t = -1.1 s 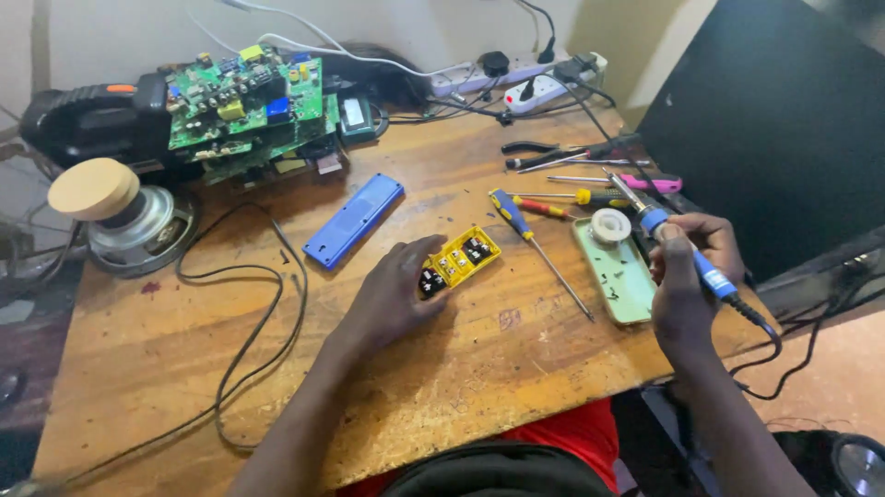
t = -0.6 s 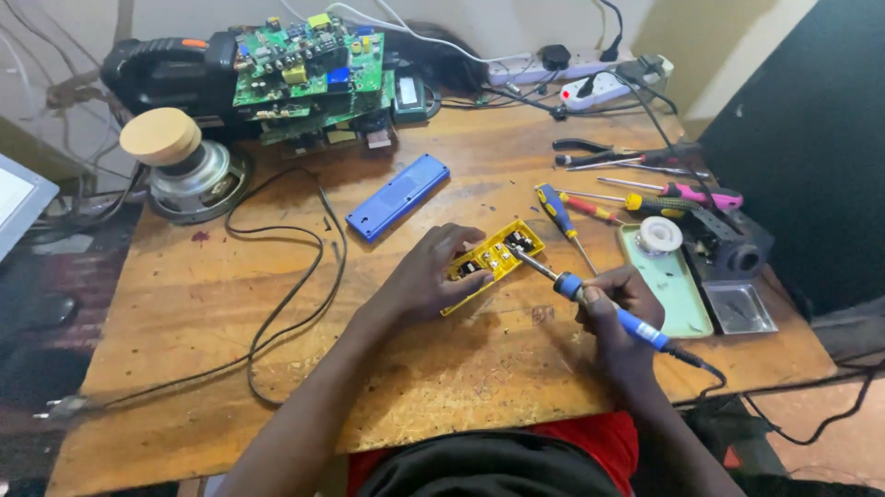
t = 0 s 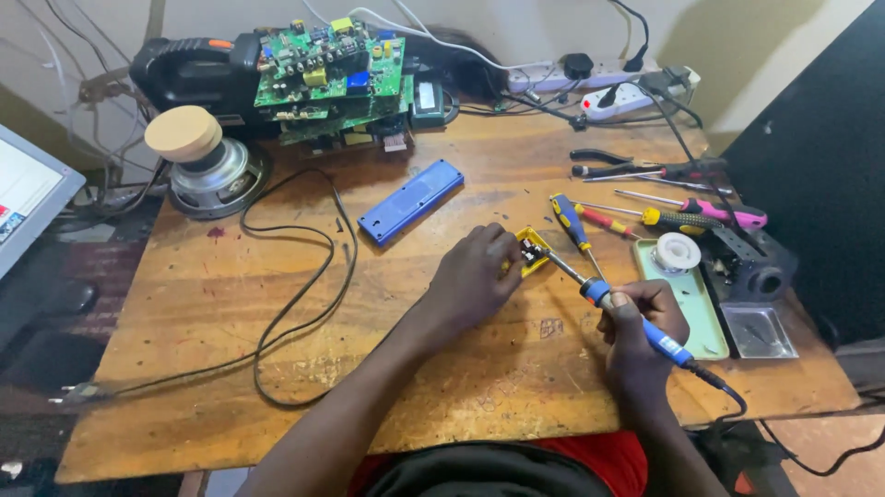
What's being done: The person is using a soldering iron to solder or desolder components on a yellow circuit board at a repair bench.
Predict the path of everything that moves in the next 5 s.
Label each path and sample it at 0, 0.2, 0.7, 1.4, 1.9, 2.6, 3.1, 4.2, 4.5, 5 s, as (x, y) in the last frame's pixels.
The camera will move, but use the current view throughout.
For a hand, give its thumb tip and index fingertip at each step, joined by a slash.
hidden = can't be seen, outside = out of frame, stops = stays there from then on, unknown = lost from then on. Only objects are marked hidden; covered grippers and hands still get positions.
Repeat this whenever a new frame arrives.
blue soldering iron: (617, 305) (598, 317) (591, 314) (591, 319) (583, 325) (584, 329) (585, 326) (587, 336) (574, 337) (578, 332)
left hand: (522, 268)/(514, 265) (510, 255)/(503, 251) (504, 251)/(500, 248) (498, 252)/(495, 252) (498, 253)/(493, 253) (496, 255)/(490, 255) (489, 252)/(487, 248) (481, 251)/(473, 252) (479, 250)/(471, 251) (474, 244)/(468, 245)
right hand: (620, 290)/(618, 292) (595, 301)/(595, 301) (589, 302)/(589, 301) (591, 310)/(590, 307) (582, 324)/(582, 314) (584, 324)/(583, 320) (590, 316)/(586, 316) (589, 330)/(587, 327) (575, 337)/(576, 332) (580, 323)/(575, 322)

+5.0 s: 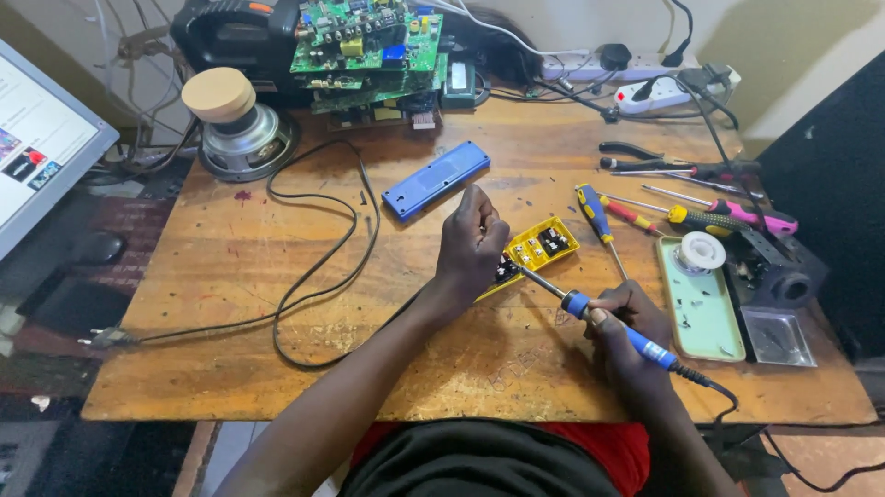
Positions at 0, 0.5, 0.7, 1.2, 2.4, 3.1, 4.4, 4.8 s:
blue soldering iron: (595, 318) (599, 324) (599, 324) (617, 305) (542, 248) (724, 246) (819, 315) (795, 318)
yellow cased circuit board: (523, 257) (523, 257) (523, 257) (523, 257) (513, 251) (534, 237) (543, 243) (540, 243)
left hand: (497, 223)/(490, 224) (494, 224)/(489, 224) (495, 225)/(490, 227) (497, 235)/(489, 237) (506, 307)/(503, 293) (499, 284)/(503, 285) (516, 270)/(510, 227) (512, 292)/(511, 226)
right hand: (598, 309)/(592, 309) (601, 319)/(600, 314) (603, 318)/(601, 314) (622, 301)/(622, 292) (527, 282)/(546, 241) (720, 244)/(730, 238) (783, 293)/(852, 302) (745, 294)/(815, 293)

